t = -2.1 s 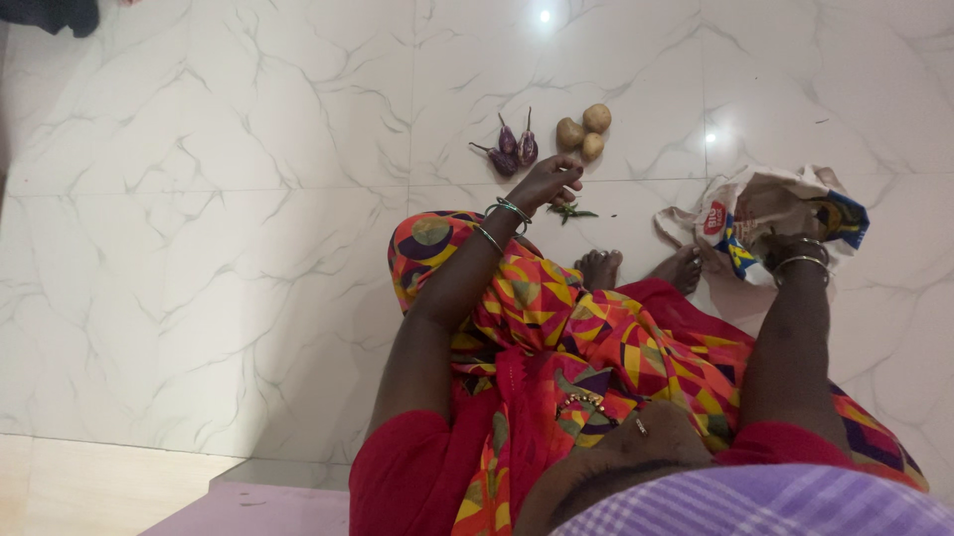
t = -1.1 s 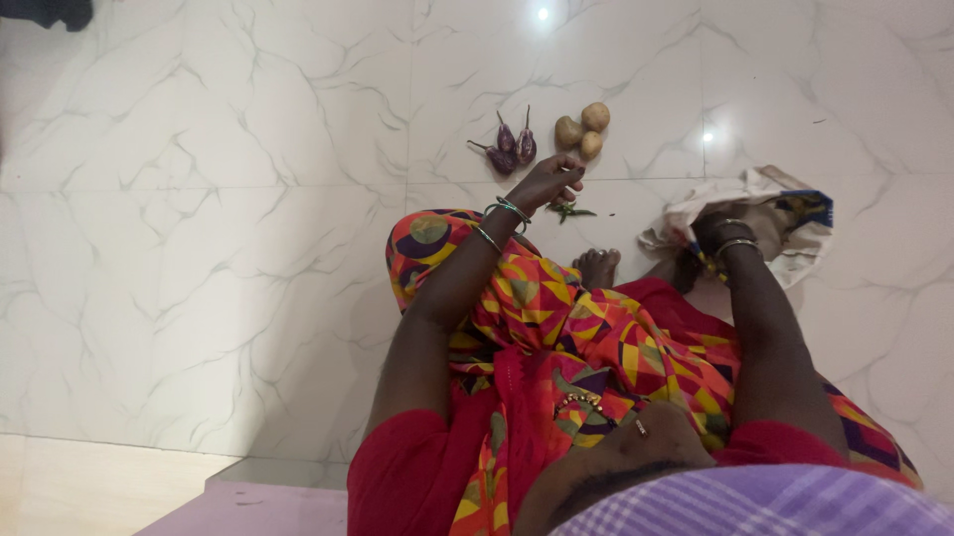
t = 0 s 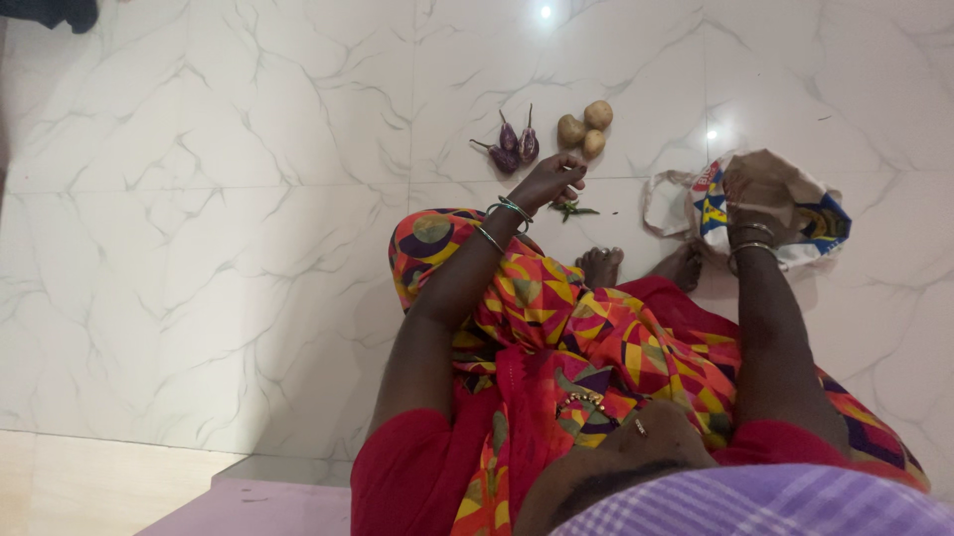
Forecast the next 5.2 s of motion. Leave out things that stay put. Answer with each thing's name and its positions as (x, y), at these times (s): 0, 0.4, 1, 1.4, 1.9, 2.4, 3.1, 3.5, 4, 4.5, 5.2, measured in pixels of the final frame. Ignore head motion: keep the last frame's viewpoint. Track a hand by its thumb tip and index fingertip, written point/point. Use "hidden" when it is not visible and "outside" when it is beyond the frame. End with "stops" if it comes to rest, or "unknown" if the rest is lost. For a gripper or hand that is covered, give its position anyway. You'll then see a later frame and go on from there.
small blue object: hidden hidden hidden hidden (621, 208) (629, 194) (603, 155) (604, 160) (606, 167) stops
left hand: (584, 167)/(583, 170) (584, 166)/(584, 169) (582, 164)/(583, 166) (584, 158)/(585, 160) (577, 144)/(592, 145) (596, 180)/(602, 169) (587, 166)/(589, 160) (577, 157)/(583, 151) (572, 148)/(575, 141) (582, 158)/(586, 155) (575, 159)/(580, 154)
right hand: (738, 193)/(752, 171) (720, 197)/(714, 162) (728, 198)/(734, 197) (739, 150)/(735, 151) (597, 174)/(590, 166) (611, 152)/(608, 145) (606, 151)/(615, 138) (586, 163)/(584, 146) (584, 160)/(590, 149) (587, 161)/(597, 151) (583, 167)/(589, 158)

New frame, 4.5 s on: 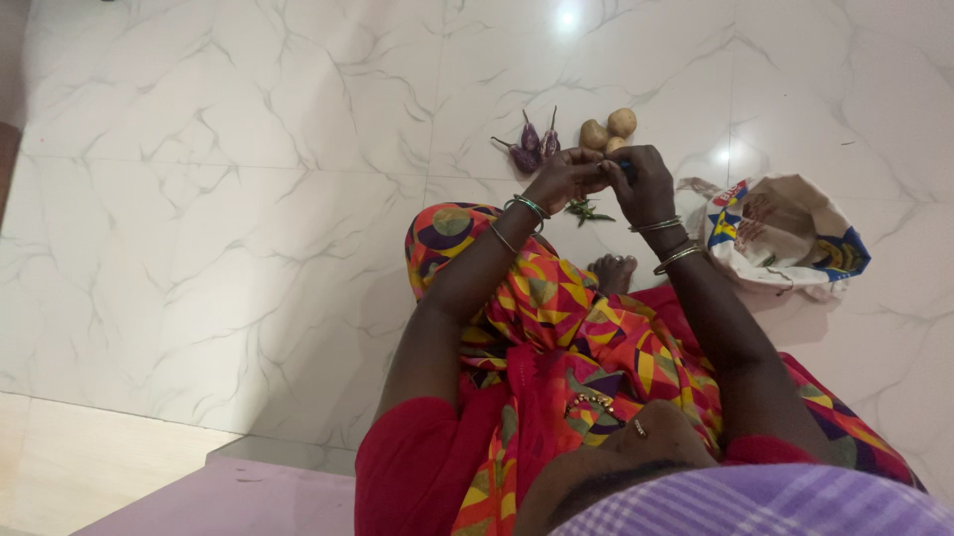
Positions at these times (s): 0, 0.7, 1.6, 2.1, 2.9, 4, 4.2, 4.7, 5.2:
small blue object: (626, 170) (622, 175) (616, 178) (613, 180) (610, 178) (654, 159) (637, 161) (617, 173) (621, 175)
right hand: (605, 165)/(616, 156) (601, 172)/(608, 162) (598, 171)/(607, 158) (595, 179)/(600, 167) (593, 178)/(599, 165) (633, 154)/(641, 146) (616, 157)/(624, 149) (604, 169)/(610, 161) (604, 171)/(607, 163)

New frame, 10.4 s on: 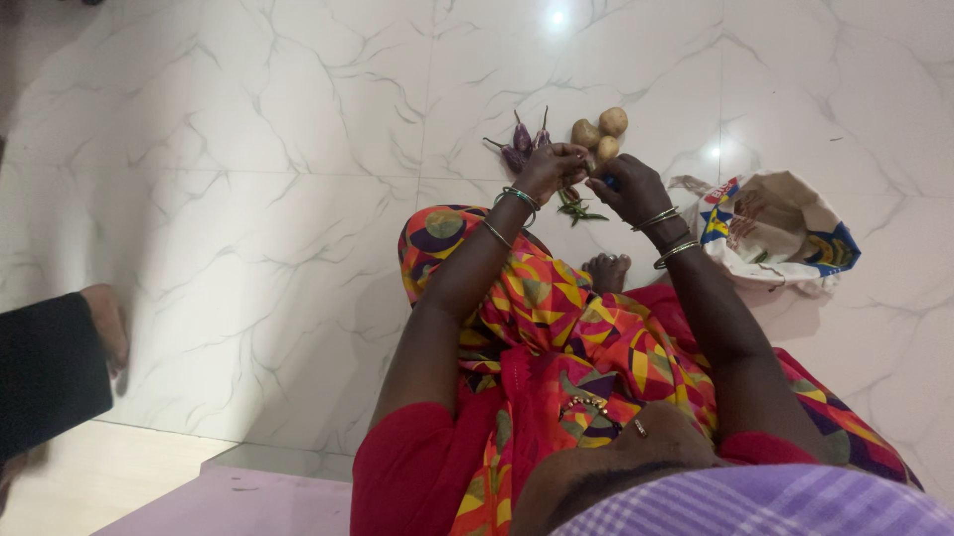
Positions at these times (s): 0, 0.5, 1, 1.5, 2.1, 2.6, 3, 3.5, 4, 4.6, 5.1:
printed cloth bag: (777, 231) (777, 231) (777, 231) (777, 231) (777, 231) (777, 231) (777, 231) (777, 231) (769, 221) (736, 201) (720, 179)
small blue object: (610, 180) (638, 160) (594, 172) (601, 177) (607, 174) (611, 174) (610, 175) hidden hidden hidden hidden
left hand: (578, 154)/(583, 152) (604, 189)/(607, 186) (576, 149)/(579, 145) (582, 154)/(583, 150) (576, 149)/(578, 147) (580, 154)/(582, 152) (585, 157)/(586, 157) (583, 151)/(587, 156) stops
right hand: (590, 185)/(601, 176) (615, 154)/(623, 150) (584, 177)/(586, 158) (587, 178)/(587, 167) (588, 175)/(591, 162) (589, 176)/(589, 164) (594, 175)/(592, 161) (658, 141)/(673, 145) (684, 226)/(713, 225) (705, 179)/(700, 179) (682, 175)/(691, 176)

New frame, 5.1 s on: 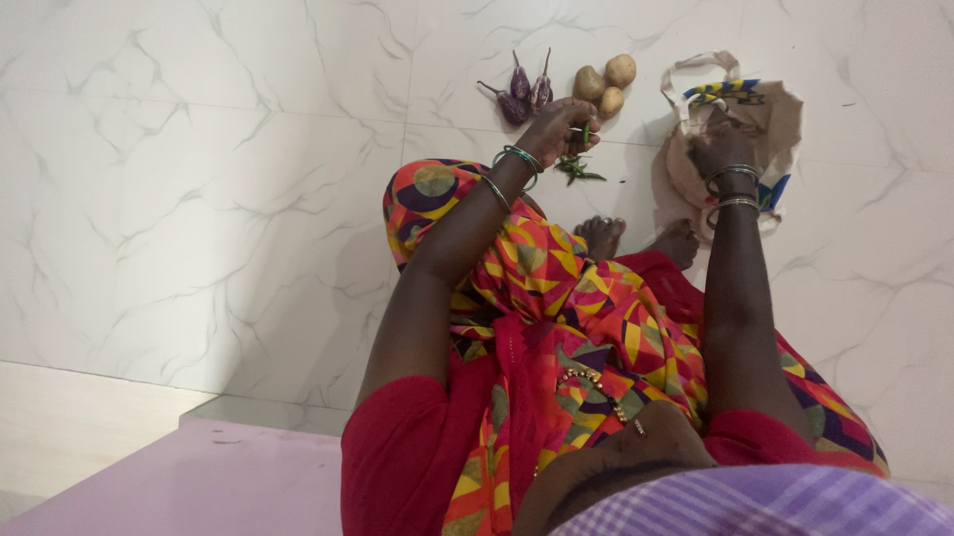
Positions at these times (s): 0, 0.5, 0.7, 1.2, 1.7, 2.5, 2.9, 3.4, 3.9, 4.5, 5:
bunch of purple eggplants: (523, 94) (523, 94) (523, 94) (523, 94) (523, 94) (523, 94) (523, 94) (530, 81) (611, 64) (739, 137) (742, 142)
pile of green chilies: (577, 170) (577, 170) (577, 170) (586, 160) (589, 155) (728, 154) stops
left hand: (589, 106)/(591, 112) (586, 112)/(582, 119) (596, 106)/(585, 111) (598, 110)/(595, 109) (601, 134)/(598, 138) (706, 59)/(709, 49) (548, 69)/(528, 55) (558, 106)/(535, 77) (628, 86)/(617, 67) (775, 141)/(763, 124) (633, 127)/(610, 73)
right hand: (689, 141)/(698, 143) (659, 130)/(664, 123) (604, 156)/(626, 147) (588, 189)/(615, 144) (576, 166)/(589, 152) (741, 121)/(768, 96) (584, 169)/(581, 150) (581, 172)/(580, 170) (757, 116)/(776, 104) (765, 177)/(767, 185) (769, 179)/(770, 190)

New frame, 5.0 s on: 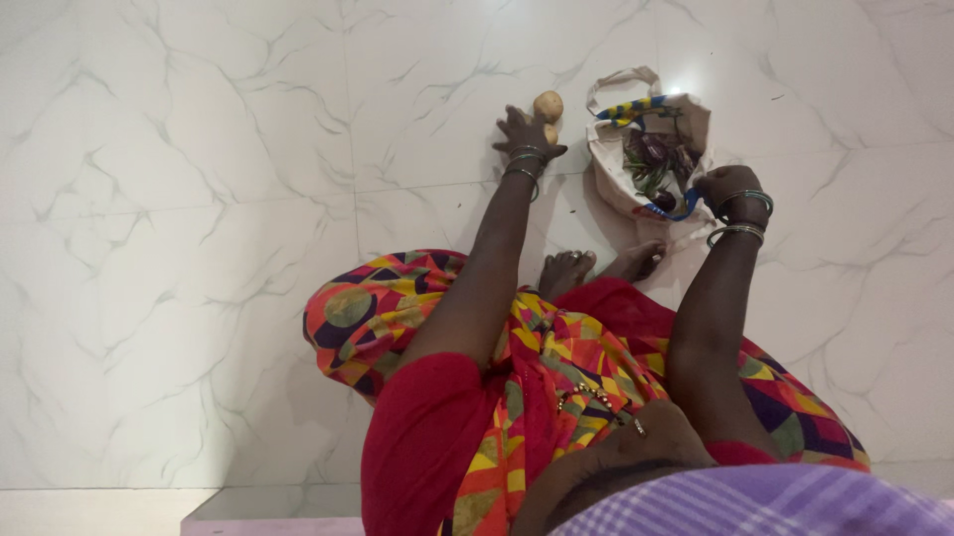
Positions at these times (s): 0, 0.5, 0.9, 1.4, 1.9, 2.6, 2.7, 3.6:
large greenish-brown potato: (524, 126) (530, 135) (629, 143) (650, 180) stops
round tan potato: (547, 106) (547, 106) (547, 106) (540, 99) (573, 96) (614, 94) (614, 94) (601, 82)
small oval tan potato: (550, 134) (550, 134) (550, 134) (563, 128) (549, 144) (577, 135) (582, 133) hidden
left hand: (566, 152)/(536, 107) (544, 151)/(538, 144) (622, 106)/(603, 108) (566, 133)/(563, 107) (565, 156)/(544, 133) (589, 108)/(582, 117) (595, 105)/(585, 110) (603, 101)/(613, 86)
right hand: (699, 181)/(702, 191) (695, 180)/(701, 191) (691, 180)/(696, 191) (684, 185)/(688, 189) (699, 188)/(704, 195) (719, 192)/(725, 202) stops

